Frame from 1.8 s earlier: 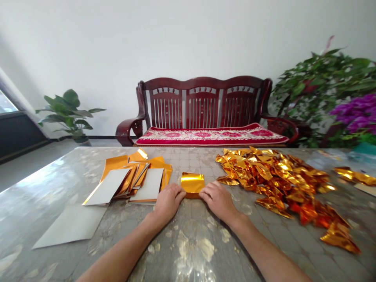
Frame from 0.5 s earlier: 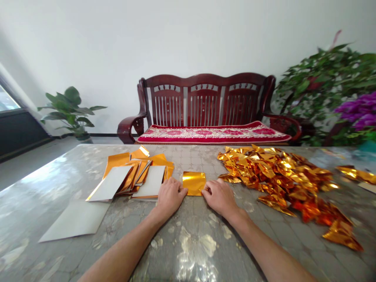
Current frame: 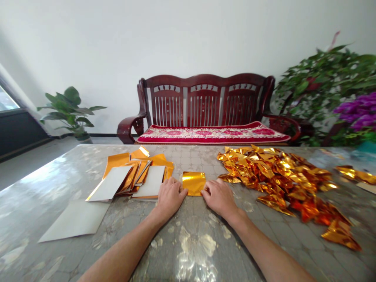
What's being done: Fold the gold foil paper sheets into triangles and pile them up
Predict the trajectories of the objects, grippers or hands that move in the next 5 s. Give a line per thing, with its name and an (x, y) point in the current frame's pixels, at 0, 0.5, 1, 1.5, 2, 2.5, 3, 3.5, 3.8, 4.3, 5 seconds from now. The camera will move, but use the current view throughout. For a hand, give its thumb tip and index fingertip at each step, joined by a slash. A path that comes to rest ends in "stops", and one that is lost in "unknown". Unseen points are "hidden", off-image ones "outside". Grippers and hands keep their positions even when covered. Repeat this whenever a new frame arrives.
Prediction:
gold foil paper sheet with white back: (194, 183) (194, 184) (194, 185) (194, 184) (194, 185) (190, 192) (192, 189) (197, 183) (195, 185) stops
left hand: (185, 189)/(181, 193) (185, 189)/(182, 193) (186, 192)/(183, 189) (189, 202)/(192, 201) (186, 207)/(189, 205) (196, 212)/(201, 210) (195, 202)/(201, 196) (187, 191)/(193, 188) (191, 195)/(189, 198) (186, 191)/(186, 196) (186, 189)/(182, 192)
right hand: (204, 189)/(207, 193) (203, 190)/(207, 193) (203, 191)/(207, 192) (200, 198)/(196, 198) (210, 192)/(207, 197) (203, 191)/(203, 187) (204, 191)/(205, 193) (205, 189)/(202, 190) (201, 194)/(203, 197) (203, 190)/(205, 194) (202, 190)/(203, 191)

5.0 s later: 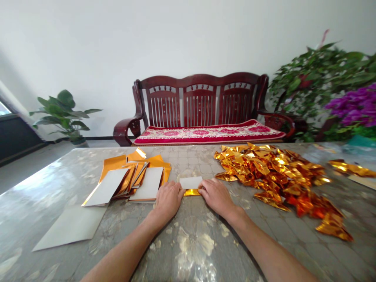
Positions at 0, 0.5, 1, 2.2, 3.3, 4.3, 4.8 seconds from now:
gold foil paper sheet with white back: (191, 186) (191, 186) (192, 185) (195, 189) (197, 202) (195, 200) (194, 199)
left hand: (184, 189)/(180, 193) (183, 190)/(182, 188) (188, 199)/(190, 198) (191, 193)/(192, 188) (193, 192)/(194, 195) (187, 190)/(192, 185) (187, 189)/(192, 182)
right hand: (200, 190)/(201, 190) (201, 189)/(201, 188) (199, 190)/(202, 182) (197, 203)/(193, 209) (205, 189)/(202, 190) (202, 191)/(197, 192) (203, 192)/(201, 194)

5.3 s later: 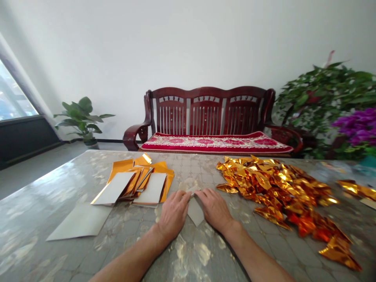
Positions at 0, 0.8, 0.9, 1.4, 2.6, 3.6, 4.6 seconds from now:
gold foil paper sheet with white back: (195, 209) (192, 204) (191, 204) (193, 200) stops
left hand: (187, 203)/(193, 195) (183, 216)/(185, 210) (186, 219)/(185, 210) (189, 202)/(185, 209) (183, 198)/(179, 203) (181, 197)/(178, 202) (181, 198)/(179, 194)
right hand: (204, 201)/(196, 194) (200, 210)/(200, 206) (199, 207)/(200, 206) (203, 205)/(202, 201) (201, 195)/(201, 200) (202, 197)/(201, 199) (201, 196)/(203, 195)

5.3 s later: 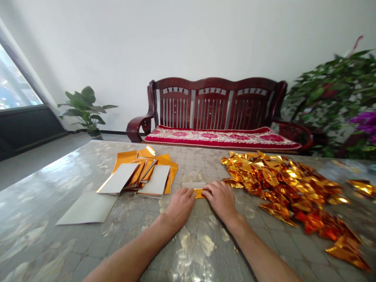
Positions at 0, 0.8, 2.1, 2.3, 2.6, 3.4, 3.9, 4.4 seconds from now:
left hand: (193, 200)/(196, 197) (191, 216)/(194, 204) (189, 200)/(187, 203) (193, 198)/(192, 200) (193, 196)/(196, 198) (194, 196)/(193, 199) (189, 196)/(194, 198) (189, 197)/(193, 199)
right hand: (205, 190)/(205, 191) (205, 188)/(210, 188) (199, 197)/(199, 200) (197, 198)/(197, 198) (201, 195)/(200, 197) stops

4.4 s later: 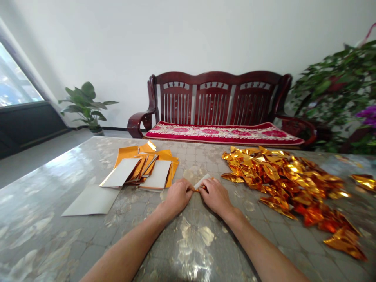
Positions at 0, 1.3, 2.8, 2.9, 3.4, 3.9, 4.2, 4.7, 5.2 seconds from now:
left hand: (190, 190)/(194, 192) (190, 191)/(193, 191) (194, 191)/(194, 195) (194, 191)/(194, 195) (195, 190)/(193, 196) (196, 189)/(193, 194) (198, 189)/(193, 194) (196, 192)/(195, 195) (195, 188)/(195, 174)

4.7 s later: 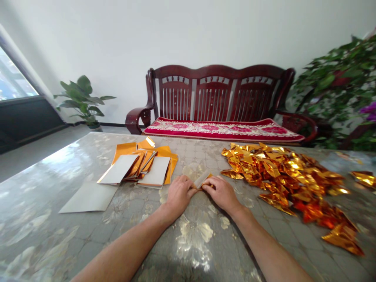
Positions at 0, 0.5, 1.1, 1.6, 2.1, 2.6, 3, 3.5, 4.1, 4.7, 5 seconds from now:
gold foil paper sheet with white back: (201, 184) (201, 181) (195, 188) (197, 190) (197, 190) (197, 191) (197, 193) (198, 194) (198, 181) stops
left hand: (196, 189)/(194, 191) (194, 185)/(194, 171) (199, 184)/(195, 181) (199, 184)/(199, 183) (197, 184)/(196, 186) (194, 183)/(193, 182) (195, 183)/(192, 184) (197, 184)/(194, 185) (191, 183)/(193, 178) (186, 189)/(194, 191) (187, 190)/(193, 192)
right hand: (204, 186)/(204, 188) (202, 183)/(202, 183) (201, 180)/(202, 177) (203, 180)/(203, 174) (204, 181)/(203, 174) (205, 181)/(203, 174) (204, 181)/(202, 173) (200, 182)/(199, 182) (203, 185)/(199, 185) (198, 191)/(197, 191) (198, 189)/(198, 192)

